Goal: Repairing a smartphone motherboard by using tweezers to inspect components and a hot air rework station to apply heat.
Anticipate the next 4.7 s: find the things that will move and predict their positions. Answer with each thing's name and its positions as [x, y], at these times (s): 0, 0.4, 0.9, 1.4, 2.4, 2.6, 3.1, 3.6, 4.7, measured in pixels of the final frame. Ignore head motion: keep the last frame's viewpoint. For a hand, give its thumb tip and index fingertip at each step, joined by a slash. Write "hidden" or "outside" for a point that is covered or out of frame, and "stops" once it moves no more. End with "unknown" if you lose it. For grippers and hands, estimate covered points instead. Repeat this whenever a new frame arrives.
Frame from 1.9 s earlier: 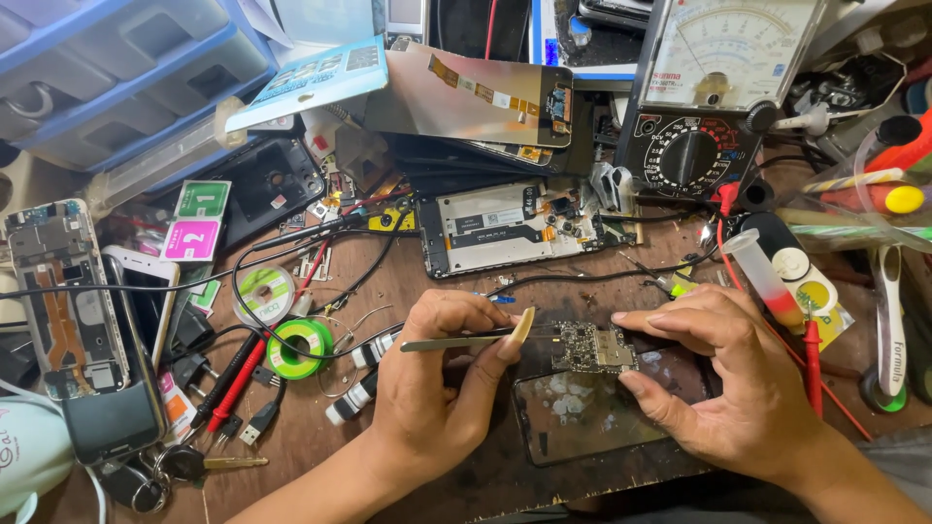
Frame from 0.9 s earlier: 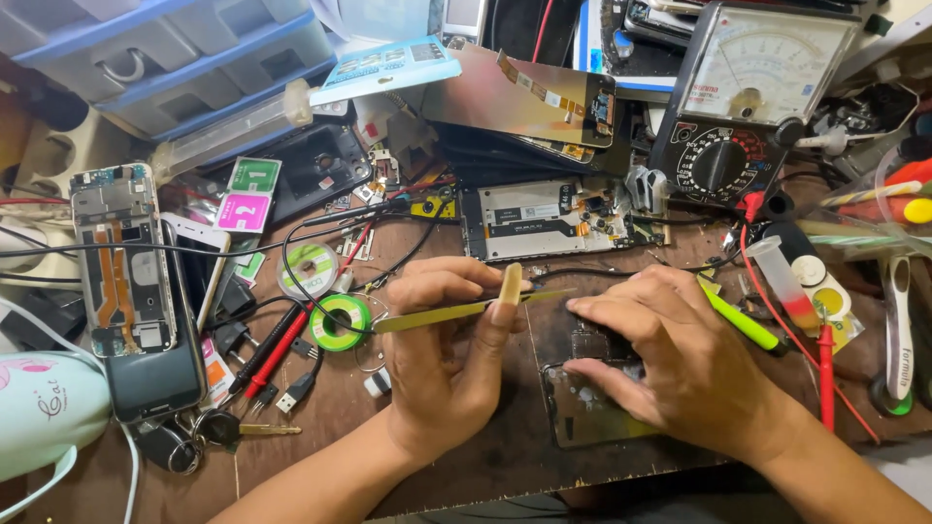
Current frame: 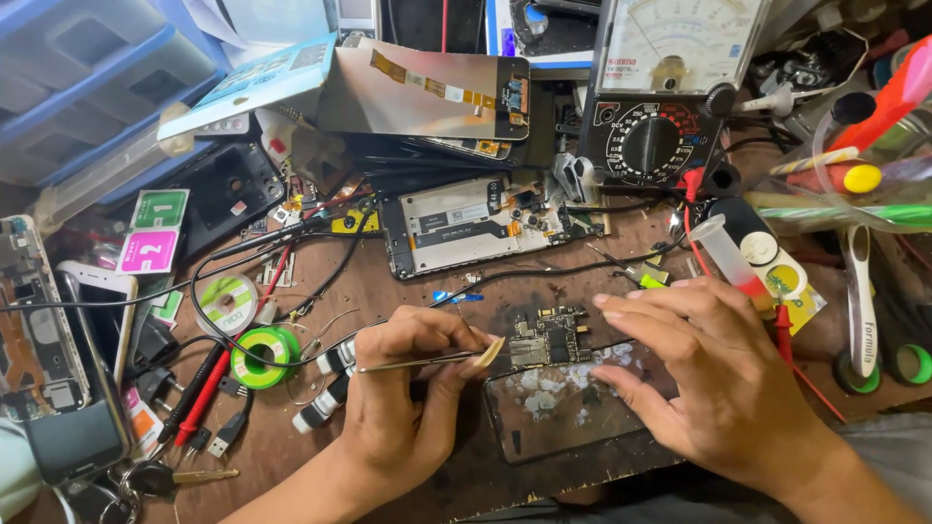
metal tweezers: [434, 360] [453, 364] [455, 363] [455, 362] [450, 363] [449, 363] [422, 366] [424, 361] [438, 343]
left hand: [466, 363]/[436, 351] [475, 363]/[452, 362] [476, 362]/[456, 349] [475, 361]/[455, 346] [472, 361]/[451, 345] [471, 362]/[447, 353] [457, 363]/[424, 361] [454, 358]/[417, 359] [466, 349]/[439, 327]
right hand: [598, 367]/[616, 315] [594, 360]/[601, 309] [592, 361]/[598, 309] [591, 364]/[598, 319] [592, 370]/[612, 333] [591, 369]/[615, 331] [601, 371]/[625, 307] [609, 356]/[633, 288] [596, 384]/[641, 352]

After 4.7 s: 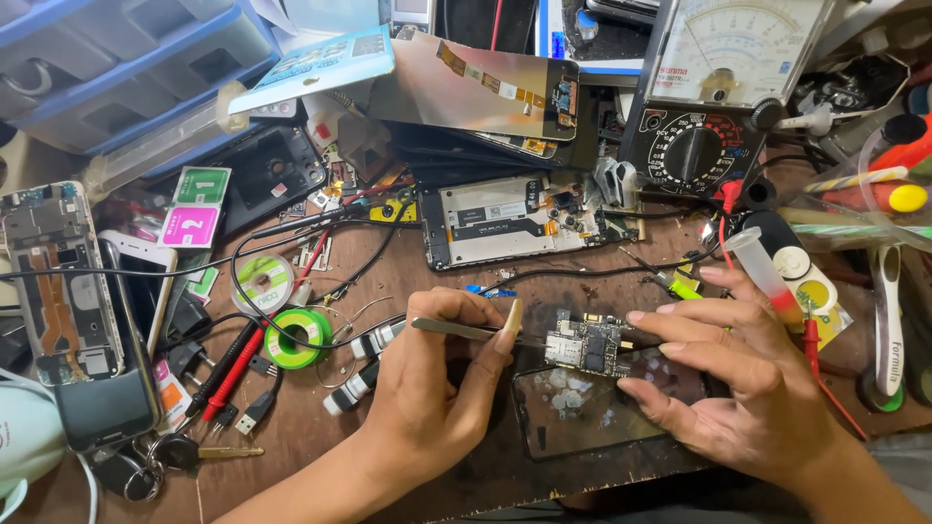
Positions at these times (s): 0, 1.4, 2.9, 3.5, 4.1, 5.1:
right hand: [626, 385]/[680, 354] [625, 387]/[685, 356] [622, 374]/[673, 343] [618, 367]/[670, 341] [621, 381]/[676, 359] [622, 373]/[667, 337]

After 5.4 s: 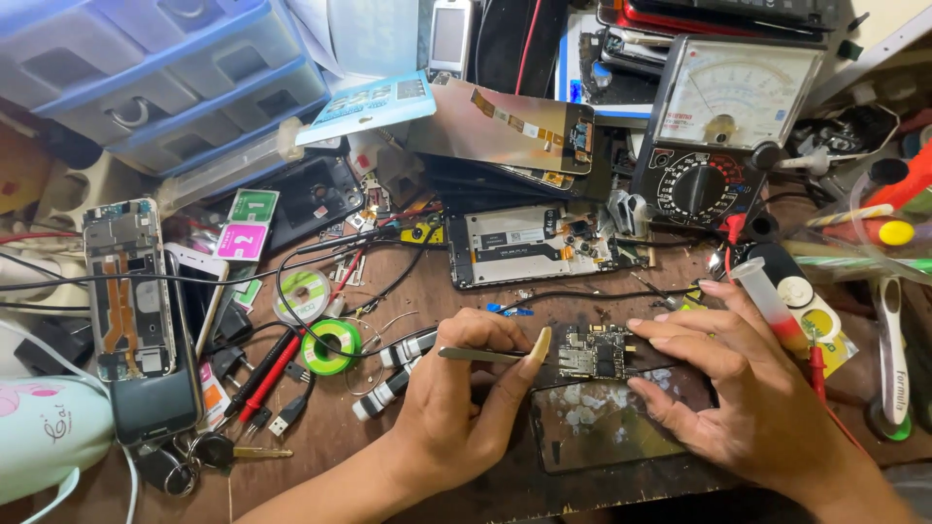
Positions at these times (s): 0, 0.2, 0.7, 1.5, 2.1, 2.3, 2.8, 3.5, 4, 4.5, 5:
metal tweezers: [497, 357] [495, 360] [516, 381] [547, 387] [589, 386] [580, 389] [548, 395] [514, 344] stops
left hand: [527, 364]/[507, 342] [528, 364]/[503, 345] [537, 378]/[537, 367] [535, 383]/[560, 383] [565, 395]/[573, 375] [558, 402]/[557, 384] [547, 400]/[548, 379] [527, 348]/[518, 333] [535, 347]/[522, 335] stops
right hand: [633, 386]/[663, 340] [634, 386]/[662, 341] [634, 393]/[662, 344] [632, 393]/[667, 353] [626, 433]/[641, 398] [638, 406]/[651, 367] [626, 396]/[660, 337] [632, 375]/[664, 345] [631, 378]/[680, 351] [633, 384]/[683, 351] [631, 375]/[682, 347]

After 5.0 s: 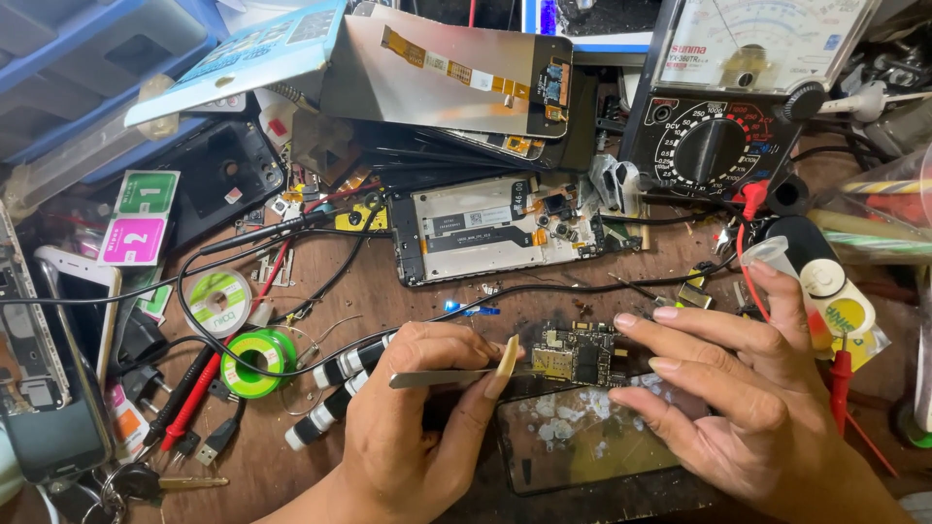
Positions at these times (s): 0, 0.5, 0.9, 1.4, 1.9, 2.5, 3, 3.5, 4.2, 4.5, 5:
right hand: [612, 390]/[673, 372] [614, 380]/[666, 358] [613, 379]/[666, 356] [613, 382]/[666, 357] [613, 390]/[673, 364] [613, 388]/[669, 350] [611, 383]/[657, 338] [611, 384]/[668, 335] [614, 382]/[669, 353] [616, 383]/[669, 358] [616, 380]/[666, 351]

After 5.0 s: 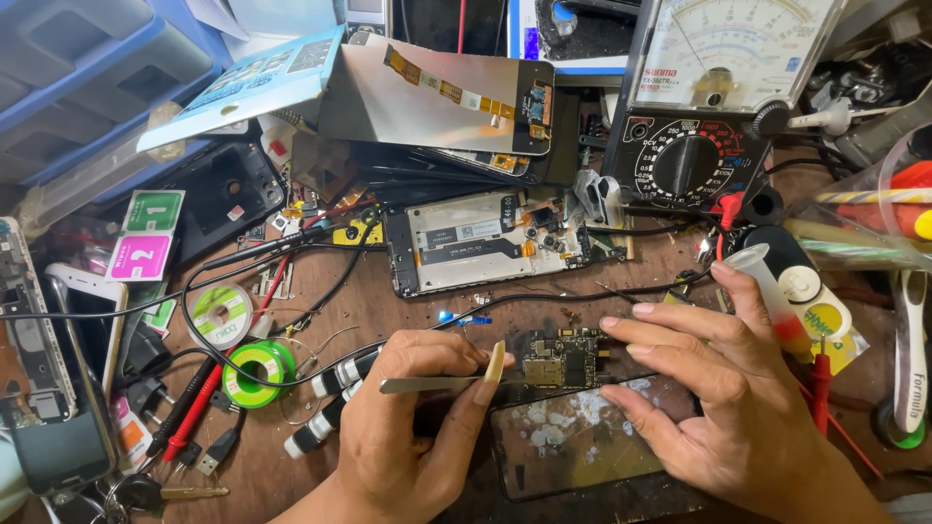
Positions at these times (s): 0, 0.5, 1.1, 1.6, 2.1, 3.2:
small phone motherboard: [561, 360] [561, 358] [560, 359] [562, 363] [562, 360] [566, 391]
left hand: [482, 381]/[469, 370] [484, 379]/[470, 369] [481, 379]/[466, 368] [480, 378]/[466, 366] [476, 376]/[465, 368] [463, 382]/[447, 367]
right hand: [604, 385]/[646, 355] [601, 383]/[647, 353] [602, 384]/[647, 351] [601, 392]/[654, 366] [602, 386]/[648, 350] [693, 473]/[729, 454]

